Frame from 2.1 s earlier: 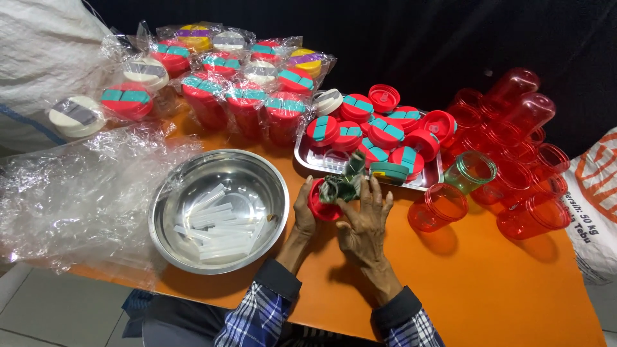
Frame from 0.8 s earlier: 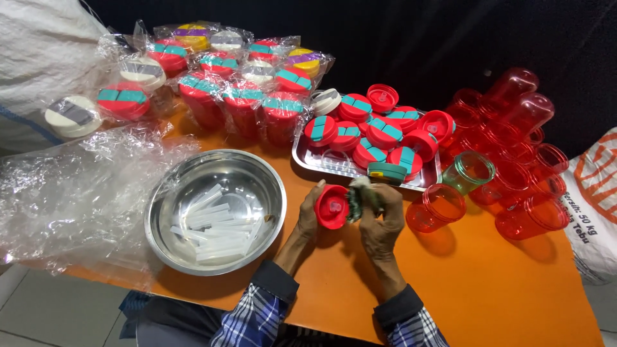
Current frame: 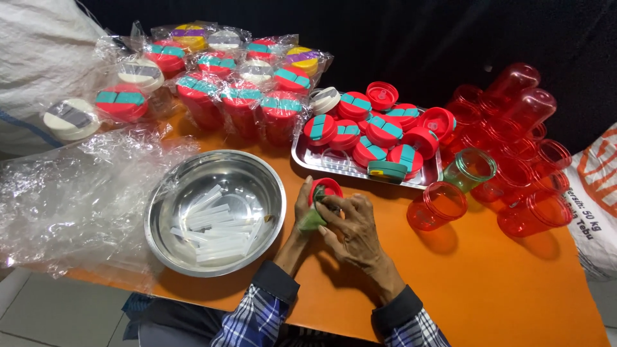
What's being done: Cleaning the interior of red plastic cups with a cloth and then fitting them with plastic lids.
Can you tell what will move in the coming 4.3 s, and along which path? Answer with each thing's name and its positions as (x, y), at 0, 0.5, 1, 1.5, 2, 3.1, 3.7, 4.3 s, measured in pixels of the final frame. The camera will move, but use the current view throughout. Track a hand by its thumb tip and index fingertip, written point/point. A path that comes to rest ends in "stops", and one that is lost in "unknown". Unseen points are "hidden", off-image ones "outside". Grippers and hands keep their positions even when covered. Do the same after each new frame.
red plastic lid with teal strip: (326, 193) (326, 191) (332, 211) (328, 193) (337, 196) (327, 192) (331, 212) (331, 191)
green and white patterned cloth: (313, 214) (314, 203) (333, 193) (375, 180) (357, 186) (345, 195) (346, 188) (298, 210)
left hand: (309, 176)/(326, 188) (312, 178)/(331, 193) (321, 177)/(341, 183) (310, 173)/(332, 178) (337, 189)/(339, 178) (316, 176)/(327, 180) (327, 186)/(348, 195) (311, 178)/(333, 182)
right hand: (319, 226)/(317, 203) (330, 212)/(321, 198) (349, 201)/(340, 191) (375, 189)/(375, 178) (362, 198)/(358, 179) (340, 200)/(345, 186) (346, 195)/(344, 181) (316, 216)/(305, 200)

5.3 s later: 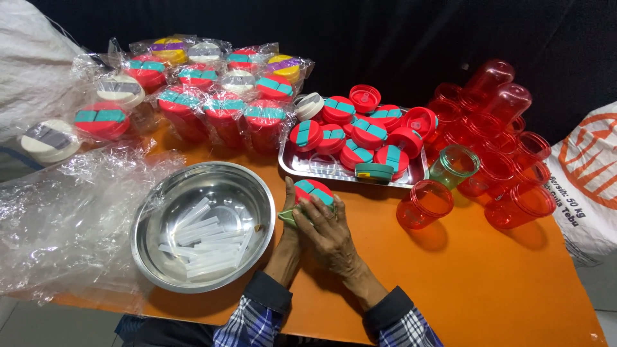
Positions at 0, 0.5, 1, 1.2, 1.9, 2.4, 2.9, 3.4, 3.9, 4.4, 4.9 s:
red plastic lid with teal strip: (313, 197) (314, 205) (321, 219) (322, 210) (326, 216) (316, 203) (338, 213) (344, 218) (345, 218) (336, 223) (336, 223)
green and white patterned cloth: (288, 217) (337, 194) (322, 189) (343, 190) (338, 191) (321, 227) (394, 259) (424, 254) (424, 256) stops
left hand: (295, 176)/(319, 187) (284, 178)/(313, 187) (319, 197)/(330, 209) (305, 183)/(325, 194) (320, 188)/(330, 204) (307, 186)/(324, 183) (357, 220)/(340, 195) (365, 239)/(348, 202) (361, 227)/(343, 200) (230, 243)/(235, 221) (214, 250)/(211, 231)
right hand: (300, 221)/(292, 210) (346, 196)/(339, 179) (332, 201)/(320, 186) (349, 194)/(340, 180) (348, 189)/(336, 189) (322, 221)/(325, 208) (401, 254)/(403, 244) (410, 251)/(443, 241) (422, 263)/(455, 244) (273, 241)/(266, 234) (235, 248)/(231, 228)

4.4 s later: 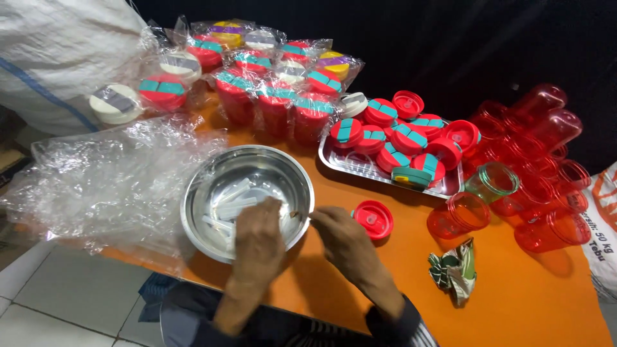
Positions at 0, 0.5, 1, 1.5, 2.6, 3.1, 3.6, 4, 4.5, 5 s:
short translucent plastic straw: hidden hidden hidden (294, 199) (390, 201) (388, 201) (383, 202) stops
left hand: (276, 223)/(283, 203) (253, 228)/(252, 210) (254, 227)/(253, 213) (272, 206)/(263, 171) (377, 221)/(375, 202) (373, 215)/(374, 207) stops
right hand: (318, 228)/(312, 220) (269, 231)/(267, 211) (272, 226)/(273, 225) (312, 206)/(298, 194) (381, 205)/(382, 196) (378, 206)/(379, 198) (377, 206)/(378, 202) (374, 206)/(378, 205) stops

